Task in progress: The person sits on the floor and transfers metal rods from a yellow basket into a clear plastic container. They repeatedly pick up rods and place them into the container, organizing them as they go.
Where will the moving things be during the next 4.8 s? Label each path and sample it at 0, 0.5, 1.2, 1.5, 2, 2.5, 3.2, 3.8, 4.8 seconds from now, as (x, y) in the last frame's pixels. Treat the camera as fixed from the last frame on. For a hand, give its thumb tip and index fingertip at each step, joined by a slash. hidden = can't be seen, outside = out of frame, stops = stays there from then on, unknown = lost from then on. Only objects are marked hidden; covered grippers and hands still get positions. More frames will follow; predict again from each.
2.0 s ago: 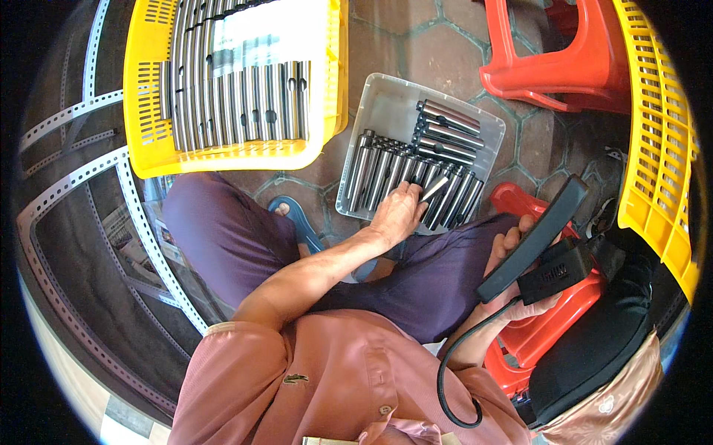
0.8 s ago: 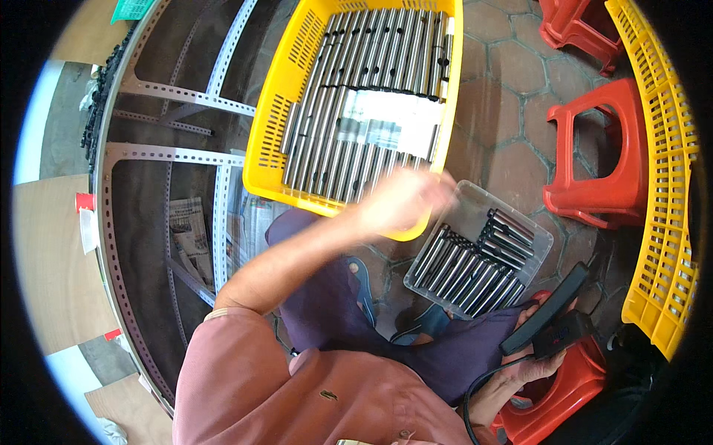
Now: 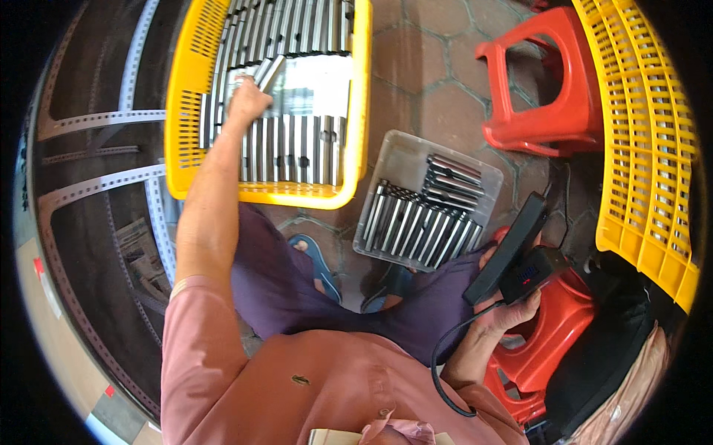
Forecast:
black handheld device with battery pack and cable: (517, 260) (524, 273) (524, 278) (525, 278) (521, 264) (514, 259) (513, 263) (528, 283) (526, 288)
bunch of steel rods: (264, 76) (478, 175) (457, 172) (460, 175) (460, 175) (460, 175) (460, 175) (460, 175) hidden
bunch of steel rods: hidden hidden hidden hidden (208, 108) (208, 108) (220, 84) (216, 64) (468, 177)
left hand: (266, 97)/(251, 83) (426, 168)/(445, 147) (428, 152)/(425, 154) (441, 158)/(428, 153) (453, 210)/(450, 198) (238, 96)/(201, 103) (240, 90)/(211, 84) (226, 75)/(207, 64) (456, 186)/(447, 158)
right hand: (543, 292)/(535, 233) (545, 306)/(538, 245) (547, 307)/(538, 247) (546, 309)/(536, 247) (539, 296)/(533, 239) (534, 294)/(530, 237) (532, 295)/(531, 237) (545, 322)/(536, 259) (543, 318)/(535, 257)

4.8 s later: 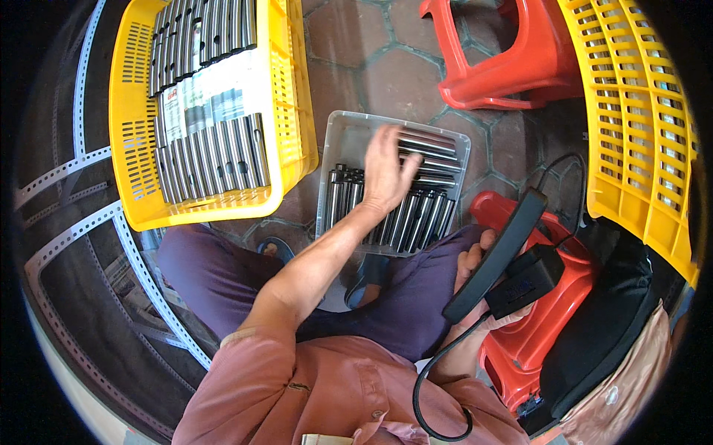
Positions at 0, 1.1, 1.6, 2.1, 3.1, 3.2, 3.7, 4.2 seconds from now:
black handheld device with battery pack and cable: (509, 266) (494, 237) (483, 259) (480, 252) stops
bunch of steel rods: hidden (146, 69) (146, 69) (155, 52) (167, 57) (165, 57) (160, 63) (145, 72)
single steel rod: hidden hidden hidden hidden hidden hidden (177, 60) (171, 79)
left hand: (414, 158)/(399, 129) (341, 163)/(351, 148) (190, 62)/(158, 72) (185, 69)/(163, 67) (174, 83)/(161, 69) (172, 83)/(161, 68) (181, 85)/(159, 76) (160, 86)/(141, 80)
right hand: (533, 300)/(516, 226) (523, 275)/(508, 205) (515, 295)/(506, 223) (501, 292)/(499, 221) (503, 297)/(504, 228) (505, 296)/(507, 228) (506, 291)/(505, 214) (511, 290)/(502, 222)

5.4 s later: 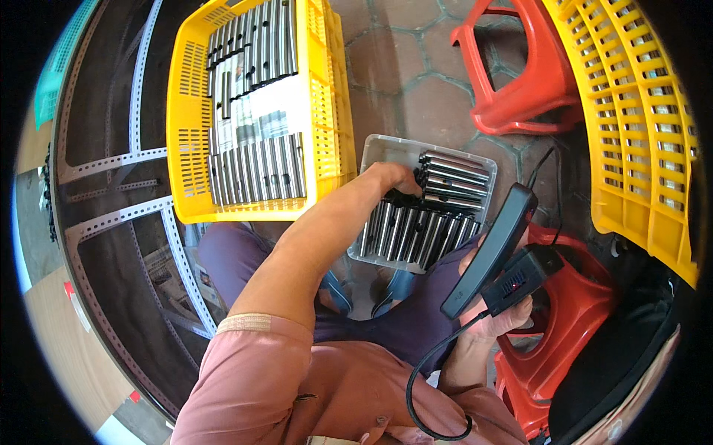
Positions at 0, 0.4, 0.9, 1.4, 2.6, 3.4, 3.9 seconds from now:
black handheld device with battery pack and cable: (502, 264) (503, 268) (498, 267) (498, 265) (492, 244) (483, 258) (477, 253)
bunch of steel rods: (401, 194) (407, 188) (411, 184) (421, 184) (407, 180) stops
single steel rod: (226, 95) (226, 95) (226, 95) (226, 95) (226, 95) (243, 60) (263, 51)
left hand: (419, 196)/(403, 189) (424, 176)/(427, 185) (420, 155)/(426, 159) (431, 163)/(426, 156) (441, 220)/(428, 188) (248, 68)/(241, 76) (278, 70)/(252, 67)
right hand: (532, 303)/(517, 236) (529, 307)/(518, 253) (526, 311)/(518, 229) (527, 313)/(518, 232) (521, 285)/(517, 220) (499, 298)/(513, 234) (497, 298)/(502, 228)

